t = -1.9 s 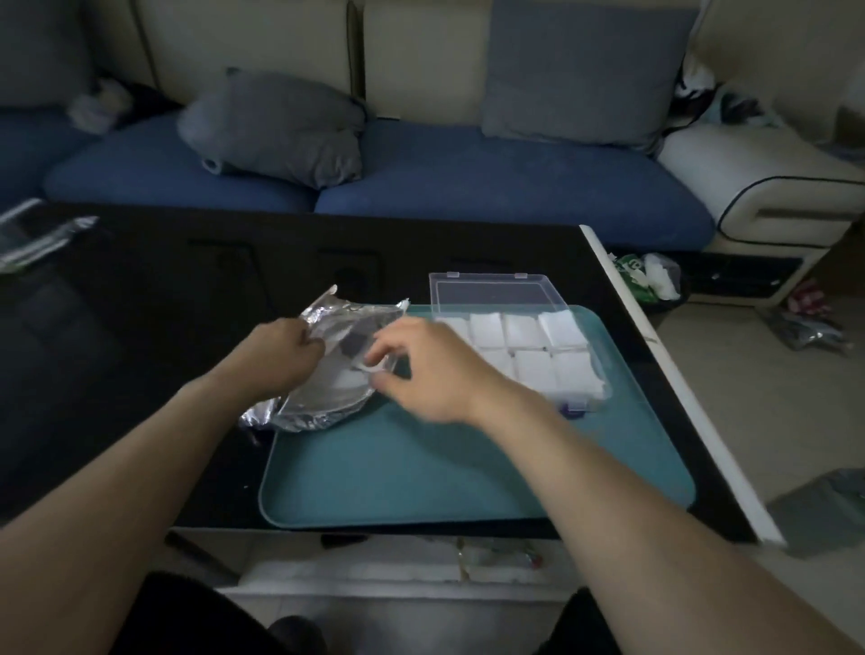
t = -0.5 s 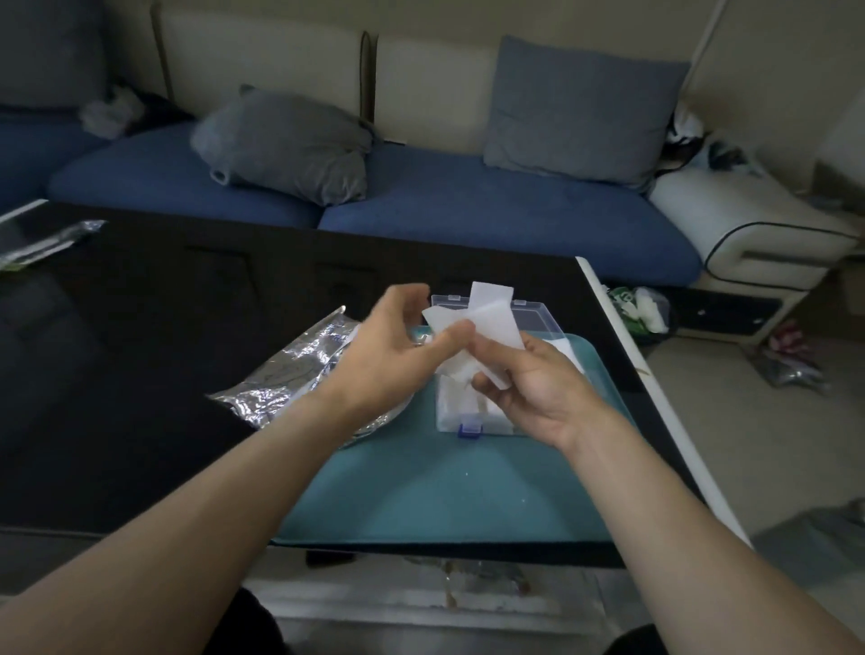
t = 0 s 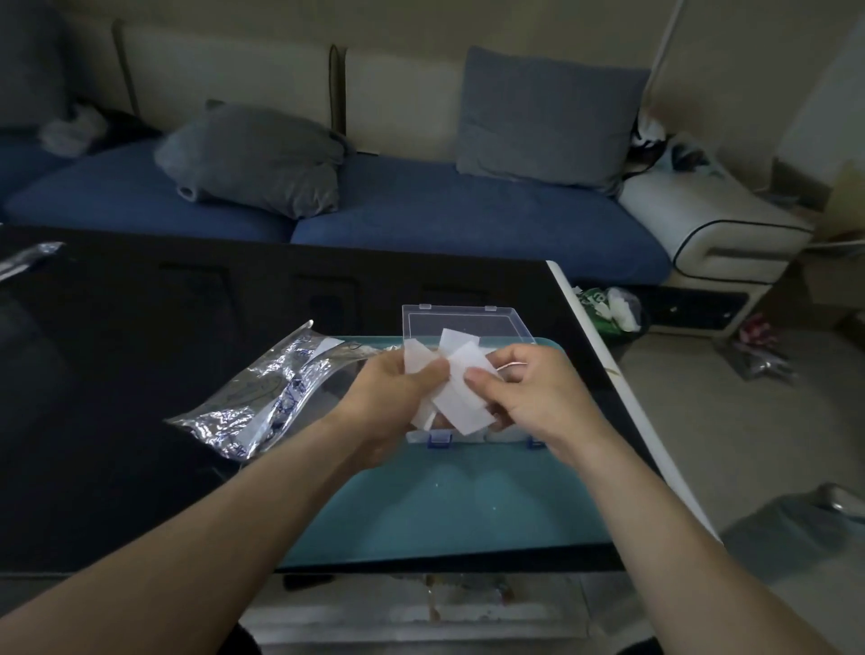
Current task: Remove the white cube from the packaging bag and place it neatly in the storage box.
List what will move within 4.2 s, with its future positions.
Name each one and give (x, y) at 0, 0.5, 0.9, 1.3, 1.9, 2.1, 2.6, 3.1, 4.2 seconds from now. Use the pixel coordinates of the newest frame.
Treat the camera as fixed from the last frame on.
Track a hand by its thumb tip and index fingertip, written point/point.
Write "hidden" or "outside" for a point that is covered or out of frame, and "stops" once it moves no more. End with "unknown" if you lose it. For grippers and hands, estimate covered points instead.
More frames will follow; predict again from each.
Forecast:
bunch of white square pads: (453, 378) (467, 366) (448, 354) (467, 361) (450, 357) (443, 363) (447, 378) (436, 383) (469, 376)
left hand: (443, 363)/(451, 368) (460, 359)/(474, 373) (457, 352)/(456, 363) (447, 346)/(463, 363) (427, 393)/(444, 346) (431, 376)/(464, 354) (424, 366)/(466, 368) (418, 367)/(456, 366) (448, 421)/(463, 389)
right hand: (468, 372)/(476, 380) (492, 341)/(508, 337) (461, 344)/(470, 346) (501, 322)/(501, 330) (458, 361)/(453, 357) (434, 375)/(451, 369) (470, 377)/(468, 375) (432, 394)/(450, 384) (485, 360)/(488, 352)

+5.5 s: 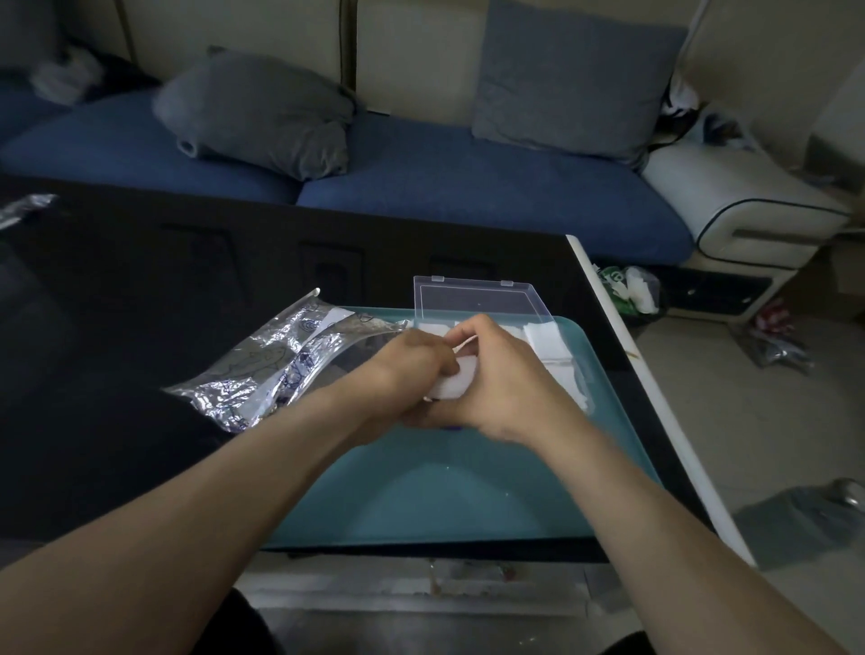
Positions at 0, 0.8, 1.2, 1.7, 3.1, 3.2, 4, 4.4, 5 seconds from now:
silver foil packaging bag: (284, 362) (284, 362) (284, 362) (284, 362) (280, 391) (280, 387) (307, 389) stops
bunch of white square pads: (454, 374) (483, 384) (484, 383) (481, 383) (481, 383) (481, 383) hidden hidden hidden
bunch of white square pads: hidden hidden hidden hidden (299, 395) (312, 379) (475, 311) (480, 330) (494, 369)
left hand: (447, 369)/(467, 370) (498, 382)/(507, 369) (502, 403)/(512, 383) (425, 331)/(414, 312) (268, 340)/(267, 352) (272, 339)/(267, 350) (492, 298)/(457, 299) (474, 328)/(484, 328) (491, 317)/(508, 366)
right hand: (407, 421)/(441, 349) (567, 371)/(555, 337) (558, 373)/(566, 340) (553, 320)/(547, 310) (299, 391)/(303, 393) (324, 371)/(331, 379) (479, 330)/(477, 345) (534, 306)/(520, 355) (515, 352)/(515, 350)

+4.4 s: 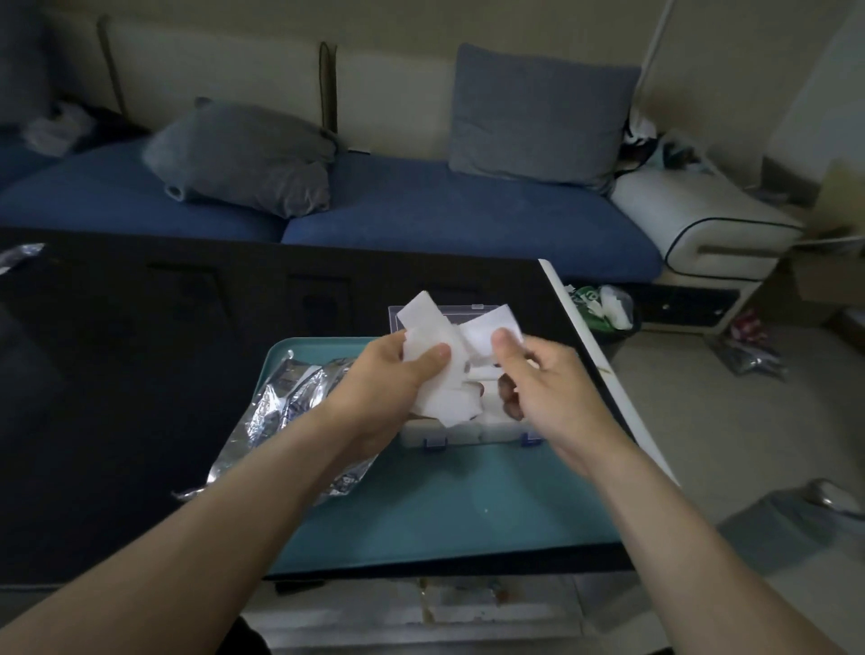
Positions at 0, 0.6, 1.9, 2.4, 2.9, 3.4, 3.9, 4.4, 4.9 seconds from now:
bunch of white square pads: (449, 354) (464, 389) (454, 360) (458, 369) (453, 370) (460, 346) (446, 352) (446, 365) (443, 362)
left hand: (443, 352)/(453, 352) (457, 341)/(478, 386) (440, 339)/(471, 351) (452, 373)/(458, 368) (442, 345)/(462, 355) (458, 398)/(465, 373) (459, 360)/(465, 355) (437, 399)/(436, 385) (436, 377)/(450, 373)
right hand: (496, 329)/(486, 375) (481, 372)/(482, 371) (460, 354)/(482, 347) (508, 392)/(499, 375) (461, 380)/(479, 363) (496, 338)/(511, 340) (471, 339)/(488, 343) (523, 335)/(533, 322) (466, 364)/(484, 363)

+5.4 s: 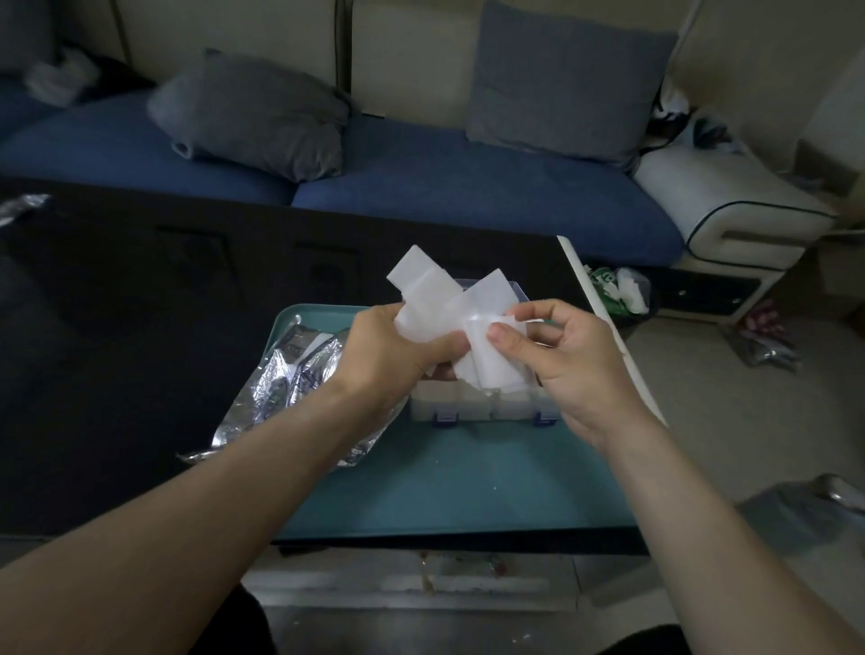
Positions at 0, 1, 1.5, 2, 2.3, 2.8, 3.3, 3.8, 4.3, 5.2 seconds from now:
bunch of white square pads: (462, 321) (461, 345) (474, 333) (469, 331) (468, 350) (467, 336) (484, 337) (511, 319) (461, 331) (479, 334)
left hand: (469, 344)/(454, 329) (476, 385)/(460, 356) (453, 316)/(475, 322) (467, 337)/(461, 348) (455, 364)/(458, 354) (453, 302)/(468, 329) (467, 335)/(472, 363) (440, 310)/(464, 340) (434, 300)/(450, 293) (460, 329)/(476, 325)
right hand: (492, 331)/(504, 316) (556, 282)/(585, 274) (504, 346)/(510, 343) (506, 342)/(502, 334) (492, 365)/(494, 346) (478, 350)/(486, 348) (494, 345)/(492, 322) (518, 303)/(516, 302) (458, 324)/(448, 327) (467, 329)/(477, 330)

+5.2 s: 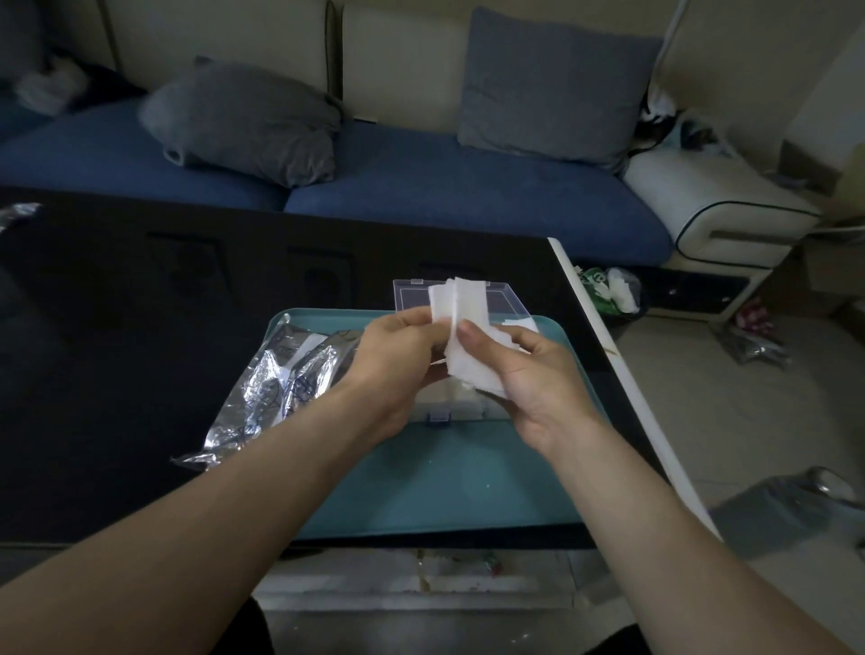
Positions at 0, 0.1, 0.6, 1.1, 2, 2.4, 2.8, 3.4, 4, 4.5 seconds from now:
bunch of white square pads: (469, 335) (474, 338) (470, 335) (458, 340) (466, 387) (465, 379) (463, 390) (463, 395) (459, 393) (469, 403)
left hand: (451, 330)/(466, 326) (450, 313)/(467, 325) (439, 320)/(452, 330) (445, 335)/(457, 343) (509, 357)/(511, 366) (500, 353)/(519, 366) (518, 344)/(521, 362) (506, 351)/(513, 372) (505, 330)/(518, 363) (516, 324)/(538, 380)
right hand: (457, 330)/(468, 331) (454, 333)/(473, 336) (478, 331)/(494, 312) (458, 342)/(480, 279) (439, 451)/(444, 338) (455, 423)/(450, 337) (433, 443)/(443, 352) (426, 444)/(452, 360) (432, 448)/(455, 363) (473, 404)/(471, 386)

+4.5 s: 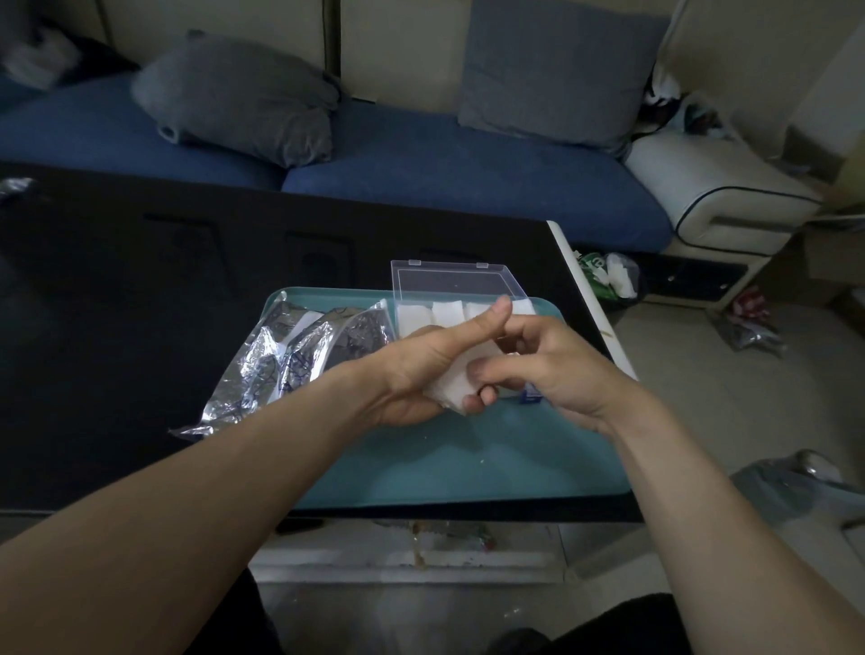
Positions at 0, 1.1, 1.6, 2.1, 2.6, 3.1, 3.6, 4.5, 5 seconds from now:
silver foil packaging bag: (289, 362) (289, 362) (289, 362) (304, 383) (244, 380) (235, 372) (213, 376) (248, 370) (240, 356)
bunch of white square pads: (464, 378) (493, 365) (493, 364) (495, 356) (495, 356) (495, 356) (495, 356) (495, 356) hidden
bunch of white square pads: hidden hidden hidden hidden hidden hidden hidden (300, 317) (421, 341)
left hand: (512, 299)/(533, 356) (488, 360)/(482, 356) (496, 381)/(483, 374) (332, 350)/(291, 320) (268, 338)/(238, 331) (236, 338)/(235, 350) (238, 337)/(233, 360) (244, 326)/(240, 335) (379, 288)/(382, 273)
right hand: (468, 380)/(466, 362) (499, 347)/(511, 337) (515, 358)/(481, 348) (371, 353)/(358, 349) (308, 413)/(306, 362) (312, 367)/(296, 357) (244, 362)/(263, 362) (291, 343)/(300, 314) (414, 383)/(421, 321)

